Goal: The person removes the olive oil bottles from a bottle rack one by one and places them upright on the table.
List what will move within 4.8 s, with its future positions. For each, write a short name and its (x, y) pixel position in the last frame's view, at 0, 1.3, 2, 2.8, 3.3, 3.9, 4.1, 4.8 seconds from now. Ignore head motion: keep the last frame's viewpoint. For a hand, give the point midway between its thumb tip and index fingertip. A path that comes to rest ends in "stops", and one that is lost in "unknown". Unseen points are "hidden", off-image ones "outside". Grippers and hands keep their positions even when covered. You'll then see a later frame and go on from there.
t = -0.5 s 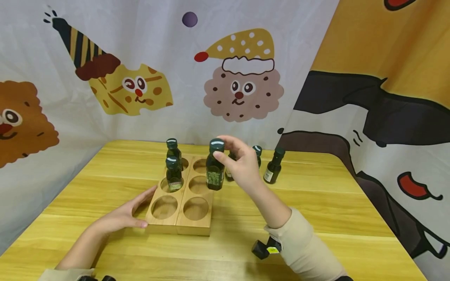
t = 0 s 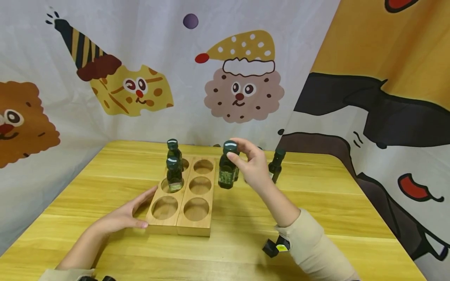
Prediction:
dark green olive oil bottle: (228, 166) (232, 175) (232, 179) stops
right hand: (229, 148) (235, 158) (235, 164) (237, 162) (233, 154) (203, 159) (194, 159) (175, 163)

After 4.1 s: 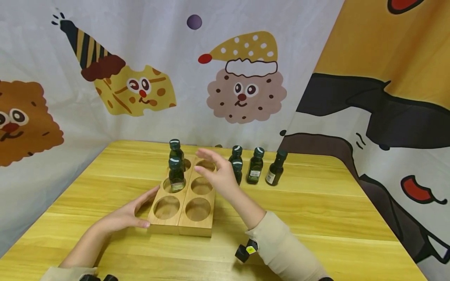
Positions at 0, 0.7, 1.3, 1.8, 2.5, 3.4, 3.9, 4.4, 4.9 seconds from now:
dark green olive oil bottle: (176, 175) (176, 175) (176, 175) (176, 175) (175, 173) (181, 168) (195, 167) (213, 171) (230, 174)
right hand: (197, 159) (178, 162) (174, 162) (173, 163) (173, 158) (179, 150) (194, 149) (213, 153) (232, 157)

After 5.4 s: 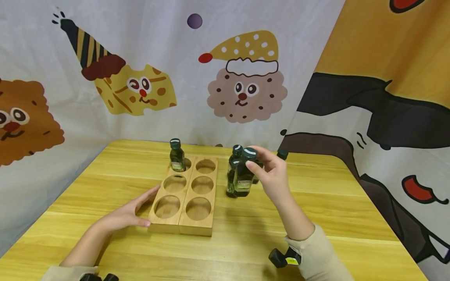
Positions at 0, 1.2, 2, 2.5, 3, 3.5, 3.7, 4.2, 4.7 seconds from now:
dark green olive oil bottle: (245, 173) (258, 171) (258, 179) stops
right hand: (249, 156) (264, 155) (262, 165) (263, 168) (264, 168) (268, 162) (268, 158) (247, 152) (212, 147)

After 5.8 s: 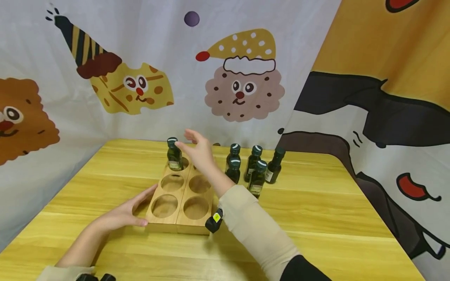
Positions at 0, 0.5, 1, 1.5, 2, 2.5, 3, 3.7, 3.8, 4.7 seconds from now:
dark green olive oil bottle: (174, 155) (174, 155) (174, 155) (173, 155) (173, 154) (176, 149) (181, 147) (199, 156) (204, 158) (249, 169)
right hand: (180, 135) (175, 138) (172, 140) (171, 141) (172, 139) (174, 131) (180, 128) (200, 136) (205, 138) (256, 150)

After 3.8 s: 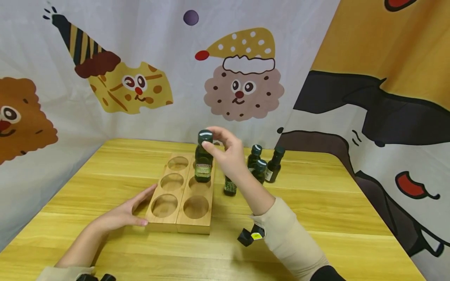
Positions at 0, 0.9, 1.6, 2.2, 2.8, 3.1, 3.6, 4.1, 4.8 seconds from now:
dark green olive oil bottle: (204, 158) (249, 168) (278, 169) (287, 167) (287, 168) (284, 171) (281, 176) (279, 179) (278, 181)
right hand: (205, 138) (256, 149) (288, 149) (299, 149) (298, 151) (294, 155) (290, 161) (287, 165) (286, 168)

